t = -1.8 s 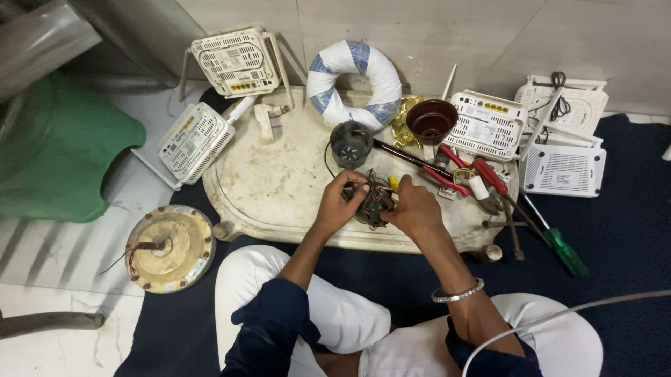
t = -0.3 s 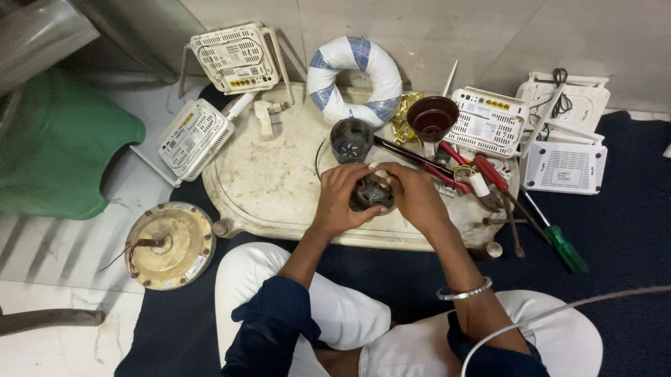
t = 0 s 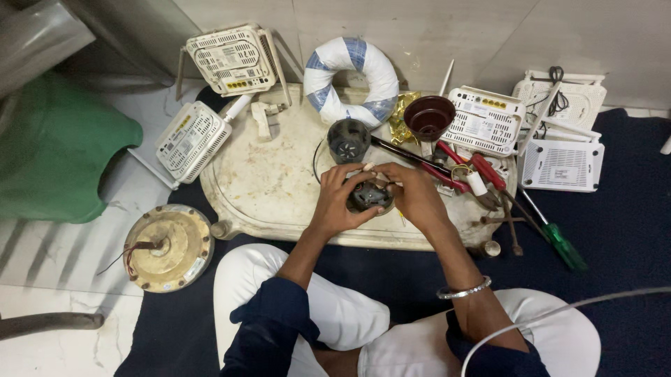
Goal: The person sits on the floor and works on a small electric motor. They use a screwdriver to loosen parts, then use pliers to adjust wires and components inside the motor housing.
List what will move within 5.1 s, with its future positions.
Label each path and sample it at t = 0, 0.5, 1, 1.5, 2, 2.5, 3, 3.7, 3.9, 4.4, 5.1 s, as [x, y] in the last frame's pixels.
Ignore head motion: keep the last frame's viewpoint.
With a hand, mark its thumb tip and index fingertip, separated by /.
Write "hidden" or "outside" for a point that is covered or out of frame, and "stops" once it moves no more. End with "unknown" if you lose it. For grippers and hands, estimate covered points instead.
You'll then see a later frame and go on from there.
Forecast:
left hand: [380, 210]/[370, 175] [377, 214]/[372, 173] [380, 214]/[371, 176] [378, 215]/[371, 177] [376, 221]/[374, 177] [376, 222]/[374, 181] [376, 223]/[375, 179] [382, 224]/[378, 182] [381, 223]/[376, 182] [377, 221]/[373, 175] [378, 217]/[373, 173]
right hand: [392, 190]/[377, 167] [377, 184]/[377, 165] [377, 182]/[377, 163] [386, 194]/[379, 166] [392, 199]/[383, 165] [397, 194]/[381, 163] [384, 189]/[386, 167] [385, 185]/[385, 172] [387, 187]/[385, 170] [385, 198]/[386, 170] [394, 194]/[387, 170]

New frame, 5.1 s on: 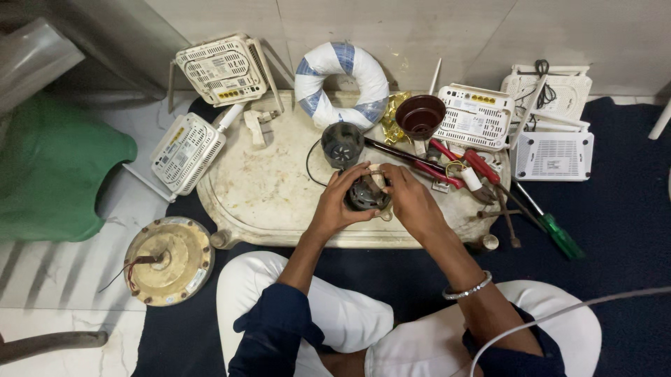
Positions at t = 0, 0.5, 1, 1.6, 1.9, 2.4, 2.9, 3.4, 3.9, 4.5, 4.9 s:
left hand: [376, 214]/[369, 172] [376, 215]/[369, 170] [376, 216]/[368, 172] [372, 215]/[366, 166] [373, 214]/[366, 168] [377, 221]/[364, 164] [381, 223]/[372, 169] [379, 208]/[360, 170] [377, 203]/[357, 171] [376, 200]/[356, 166] [377, 201]/[354, 166]
right hand: [391, 191]/[383, 167] [394, 190]/[384, 172] [386, 189]/[387, 163] [385, 187]/[384, 174] [383, 188]/[384, 178] [387, 186]/[386, 179] [388, 201]/[396, 183] [378, 206]/[382, 194] [376, 203]/[381, 197] [377, 197]/[379, 193] [375, 197]/[380, 189]

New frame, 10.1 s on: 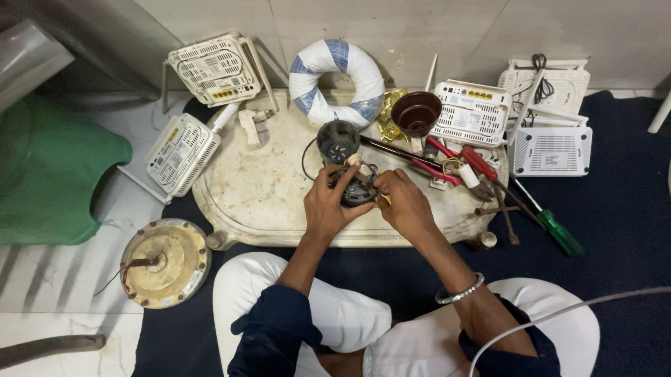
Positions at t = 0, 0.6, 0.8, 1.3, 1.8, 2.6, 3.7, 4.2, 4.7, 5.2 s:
red-handled pliers: [452, 170] [452, 170] [452, 170] [450, 170] [435, 162] [400, 152] [396, 152] [399, 155] [399, 160] [406, 165]
right hand: [378, 199]/[379, 184] [402, 181]/[414, 160] [404, 190]/[419, 159] [417, 193]/[413, 177] [419, 174]/[412, 161] [405, 155]/[409, 142] [396, 168]/[401, 155] [396, 167]/[397, 158] [387, 163]/[383, 157] [412, 149]/[410, 129]

